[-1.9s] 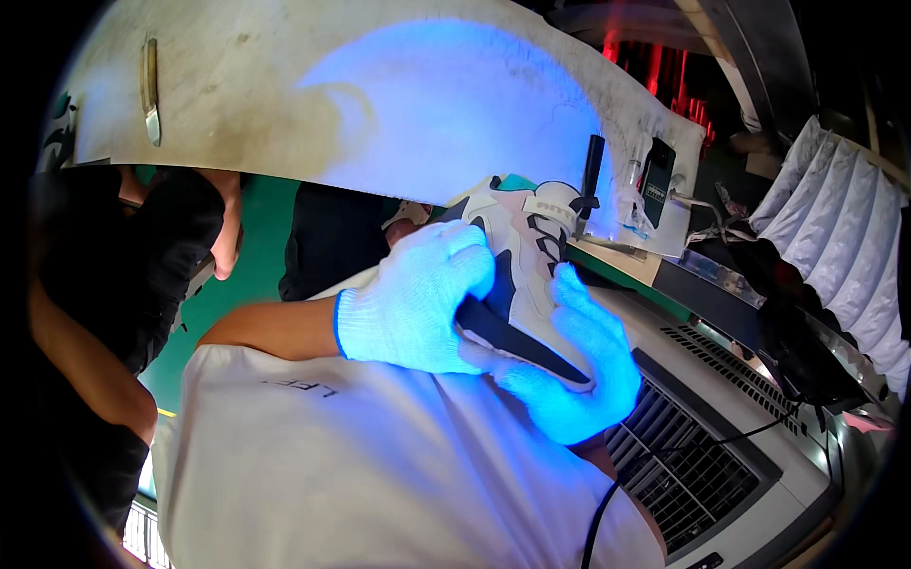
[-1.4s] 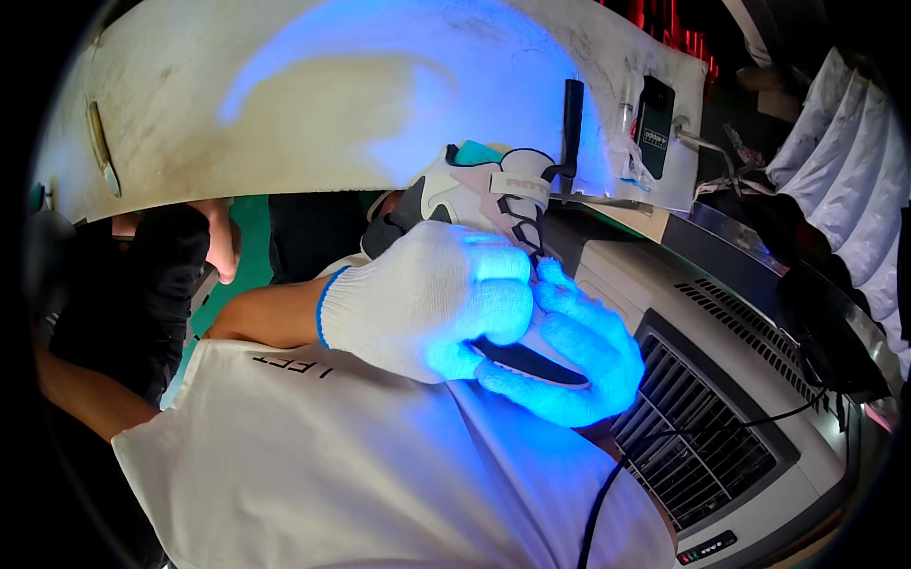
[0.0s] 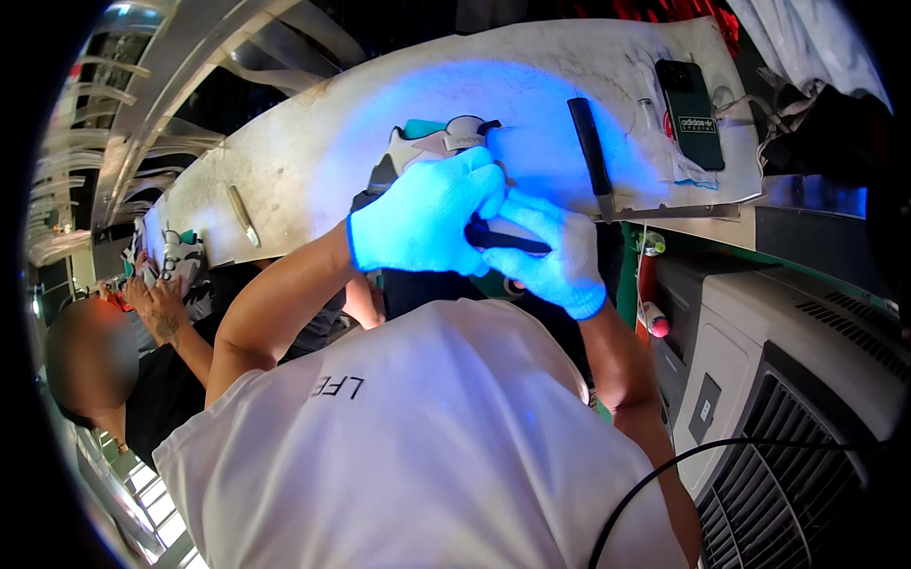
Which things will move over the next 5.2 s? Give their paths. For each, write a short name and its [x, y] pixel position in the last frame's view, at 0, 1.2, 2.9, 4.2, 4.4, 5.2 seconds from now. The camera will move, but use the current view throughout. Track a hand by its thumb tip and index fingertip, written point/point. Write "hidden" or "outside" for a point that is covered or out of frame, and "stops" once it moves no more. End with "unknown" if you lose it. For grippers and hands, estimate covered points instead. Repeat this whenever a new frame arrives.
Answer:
white, gray and black sneaker on a teal last: [458, 178] [428, 183] [442, 200] [485, 147] [485, 162] [475, 169]
left hand: [484, 261]/[490, 209] [455, 233]/[451, 207] [441, 206]/[467, 149] [445, 200]/[423, 96] [454, 224]/[438, 111] [423, 211]/[459, 106]
right hand: [485, 260]/[496, 201] [470, 240]/[480, 213] [491, 174]/[509, 149] [585, 191]/[548, 39] [560, 247]/[557, 49] [520, 190]/[522, 120]

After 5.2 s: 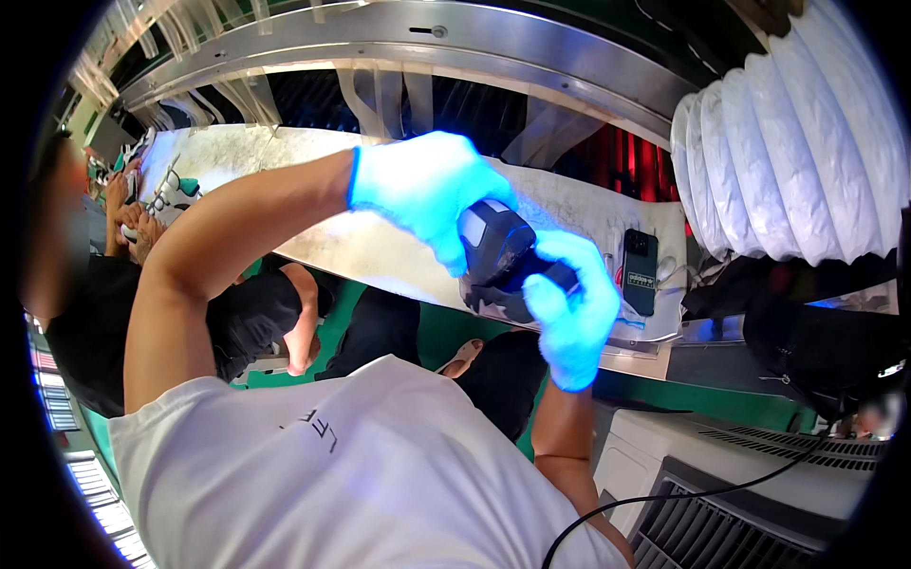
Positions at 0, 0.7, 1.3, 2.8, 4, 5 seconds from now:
white, gray and black sneaker on a teal last: [501, 253] [429, 316] [414, 338] [411, 338] [416, 320] [357, 283]
black-handled knife: [563, 277] [563, 277] [563, 277] [563, 277] [563, 277] [491, 265]
left hand: [454, 266]/[503, 211] [426, 366]/[423, 303] [395, 385]/[395, 342] [399, 381]/[402, 314] [427, 375]/[408, 296] [340, 333]/[339, 242]
right hand: [527, 274]/[541, 235] [414, 376]/[437, 340] [406, 396]/[418, 358] [400, 387]/[438, 344] [401, 386]/[440, 300] [494, 234]/[492, 236]

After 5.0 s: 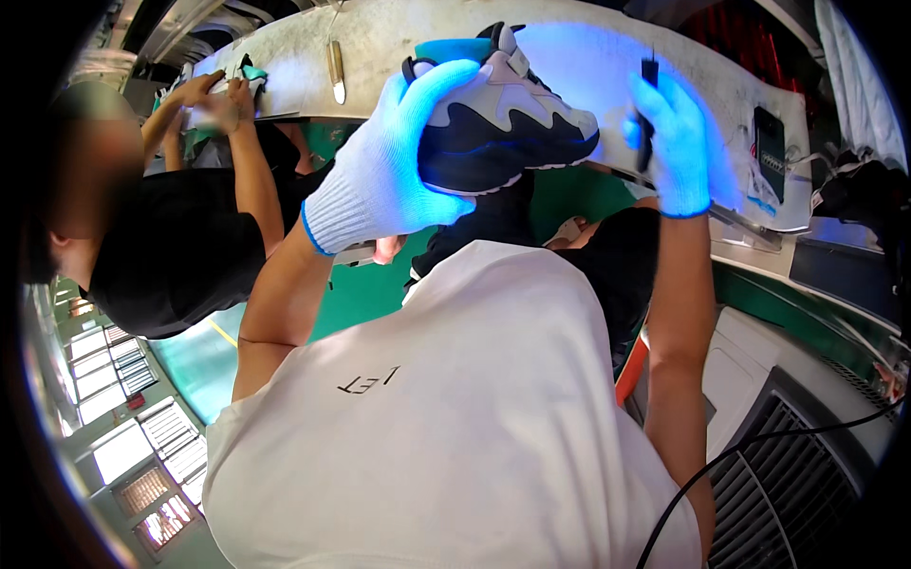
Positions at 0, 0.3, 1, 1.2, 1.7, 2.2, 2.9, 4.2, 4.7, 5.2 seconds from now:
white, gray and black sneaker on a teal last: [491, 121] [485, 112] [487, 100] [489, 93] [486, 97] [481, 99] [486, 98] [563, 101] [587, 101] [585, 95]
black-handled knife: [646, 114] [551, 64] [569, 75] [573, 74] [576, 82] [574, 85] [567, 72] [667, 105] [677, 105] [644, 64]
left hand: [462, 190]/[469, 66] [471, 190]/[467, 54] [483, 175]/[486, 43] [484, 175]/[487, 53] [480, 176]/[460, 61] [468, 168]/[444, 64] [476, 167]/[454, 70] [493, 136]/[507, 69] [573, 142]/[614, 43] [585, 142]/[623, 49]
right hand: [641, 83]/[634, 88] outside/[581, 11] [629, 10]/[603, 33] [635, 16]/[601, 32] [638, 36]/[601, 37] [617, 26]/[587, 43] outside/[548, 21] [620, 71]/[631, 76] [651, 54]/[650, 62] [664, 11]/[640, 34]

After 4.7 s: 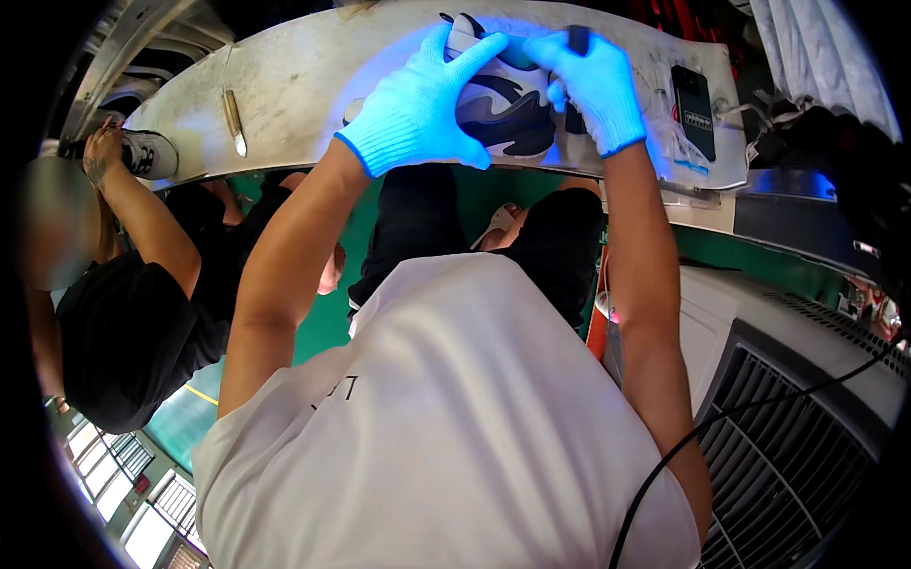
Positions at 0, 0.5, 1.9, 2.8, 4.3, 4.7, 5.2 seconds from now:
white, gray and black sneaker on a teal last: [481, 102] [476, 98] [485, 108] [481, 113] [484, 108] [483, 118] [475, 123]
black-handled knife: [576, 88] [533, 60] hidden hidden [549, 152] stops
left hand: [474, 147]/[500, 36] [485, 146]/[511, 40] [491, 153]/[505, 67] [490, 141]/[475, 73] [477, 154]/[448, 58] [475, 168]/[444, 71] [472, 171]/[442, 85]
right hand: [543, 38]/[544, 46] outside/[525, 22] [510, 145]/[545, 87] [504, 152]/[536, 103] [589, 92]/[570, 112] [577, 95]/[557, 110] [564, 95]/[547, 104]

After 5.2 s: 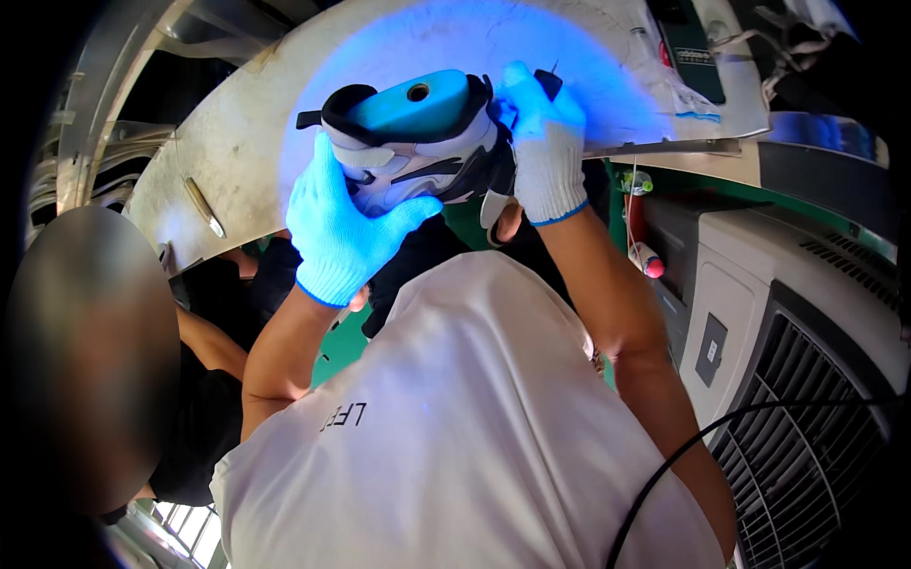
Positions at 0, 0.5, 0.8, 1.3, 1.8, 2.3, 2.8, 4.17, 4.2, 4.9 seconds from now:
white, gray and black sneaker on a teal last: [413, 145] [410, 161] [394, 144] [412, 192] [408, 196] [395, 198] [385, 184] [394, 114] [397, 111] [396, 107]
black-handled knife: [515, 149] [518, 140] [501, 124] [502, 132] [494, 135] [452, 140] [495, 27] [502, 23] stops
left hand: [431, 197]/[357, 120] [425, 206]/[363, 124] [418, 184]/[374, 113] [407, 213]/[386, 178] [399, 209]/[389, 174] [427, 204]/[394, 185] [421, 200]/[402, 163] [299, 153]/[327, 136] [299, 146]/[328, 134] [395, 174]/[332, 104]
right hand: [512, 68]/[496, 85] [509, 64]/[487, 77] [460, 78]/[464, 92] [454, 91]/[448, 99] [428, 97]/[424, 107] [378, 149]/[389, 155] [467, 17]/outside [452, 75]/[451, 33] [453, 75]/[452, 34] [438, 81]/[437, 39]

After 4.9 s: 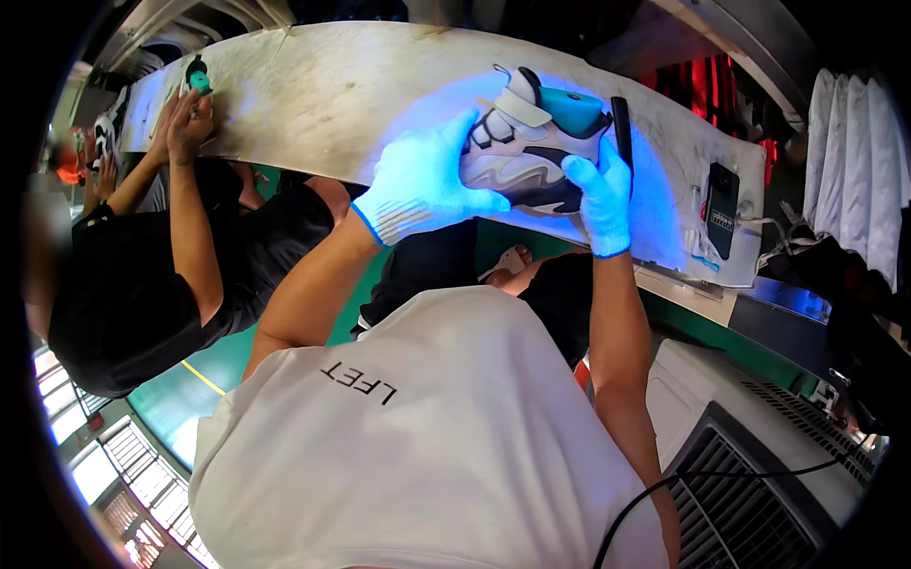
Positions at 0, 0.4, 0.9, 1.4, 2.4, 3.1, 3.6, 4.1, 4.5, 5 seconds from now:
white, gray and black sneaker on a teal last: [524, 154] [533, 151] [535, 130] [528, 117] [511, 121] hidden hidden hidden hidden hidden
black-handled knife: [623, 145] [623, 145] [623, 145] [608, 214] [647, 190] [648, 193] [643, 173] [641, 191] stops
left hand: [499, 202]/[476, 116] [533, 190]/[506, 129] [546, 152]/[507, 90] [495, 151]/[489, 79] [452, 167]/[452, 107] unknown
right hand: [566, 156]/[572, 123] [557, 183]/[571, 126] [632, 117]/[651, 111] [591, 180]/[594, 170] [637, 159]/[672, 152] [634, 159]/[661, 152] [635, 162]/[653, 156] [749, 113]/[755, 125] [780, 106]/[773, 110] outside

